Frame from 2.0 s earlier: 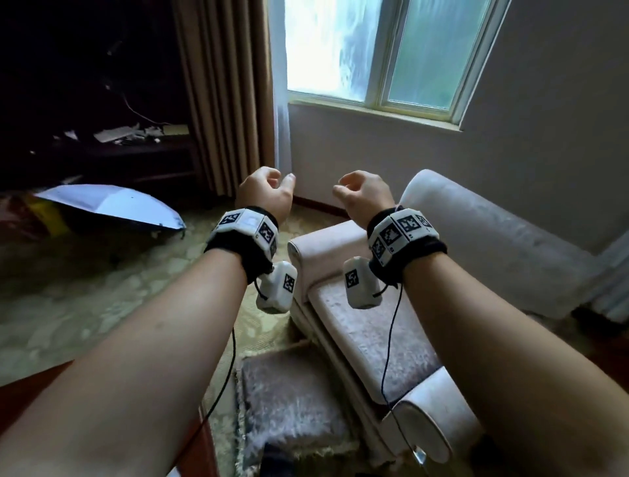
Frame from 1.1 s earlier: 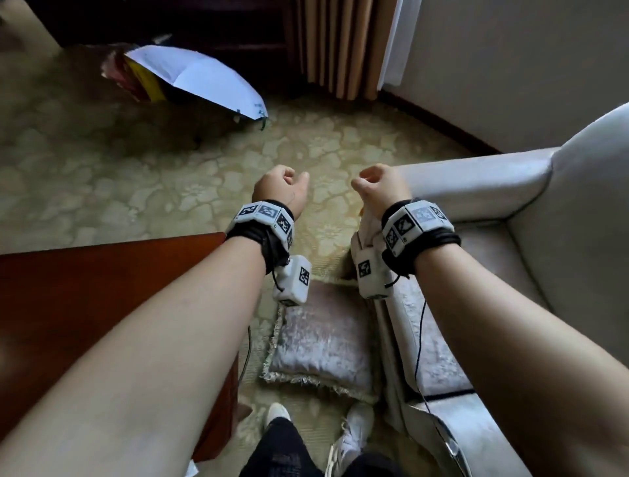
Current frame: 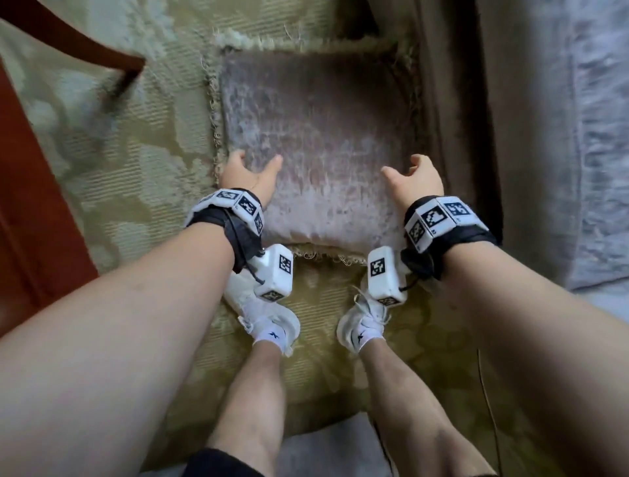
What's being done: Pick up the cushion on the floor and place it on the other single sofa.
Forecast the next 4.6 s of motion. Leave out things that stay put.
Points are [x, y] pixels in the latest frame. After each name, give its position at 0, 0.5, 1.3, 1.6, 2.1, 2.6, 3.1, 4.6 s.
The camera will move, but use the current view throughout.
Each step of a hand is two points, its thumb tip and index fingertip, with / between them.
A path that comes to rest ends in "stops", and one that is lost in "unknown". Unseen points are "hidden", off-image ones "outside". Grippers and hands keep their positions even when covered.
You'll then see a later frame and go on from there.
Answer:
gray-brown velvet cushion with pale green fringe: [319, 148] [319, 148] [320, 145] [319, 147] [315, 174] [308, 148] hidden hidden
left hand: [276, 155]/[244, 152] [272, 146]/[228, 147] [268, 151]/[231, 161] [267, 152]/[228, 165] [259, 157]/[234, 184] [164, 138]/[149, 187] unknown
right hand: [384, 164]/[412, 155] [370, 150]/[411, 155] [368, 152]/[411, 163] [372, 153]/[408, 162] [373, 157]/[403, 174] [446, 119]/[473, 147] unknown

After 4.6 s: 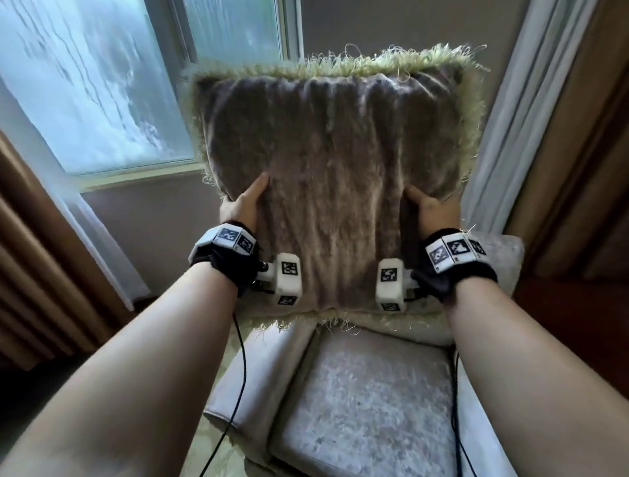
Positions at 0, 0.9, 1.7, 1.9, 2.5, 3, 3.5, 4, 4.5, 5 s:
gray-brown velvet cushion with pale green fringe: [334, 195] [391, 203] [394, 264] [390, 279] [386, 298] stops
left hand: [270, 172]/[254, 187] [349, 186]/[346, 203] [359, 246]/[345, 265] [358, 260]/[348, 278] [355, 287]/[338, 301] [355, 290]/[338, 300] [367, 292]/[352, 275] [385, 291]/[377, 275] [377, 309]/[368, 294] [368, 328]/[354, 314]
right hand: [405, 187]/[425, 177] [439, 207]/[458, 227] [434, 268]/[450, 295] [431, 286]/[447, 312] [419, 308]/[433, 323] [421, 314]/[434, 333] [405, 310]/[420, 307] [393, 295]/[406, 286] [388, 312]/[405, 307] [390, 335]/[409, 332]

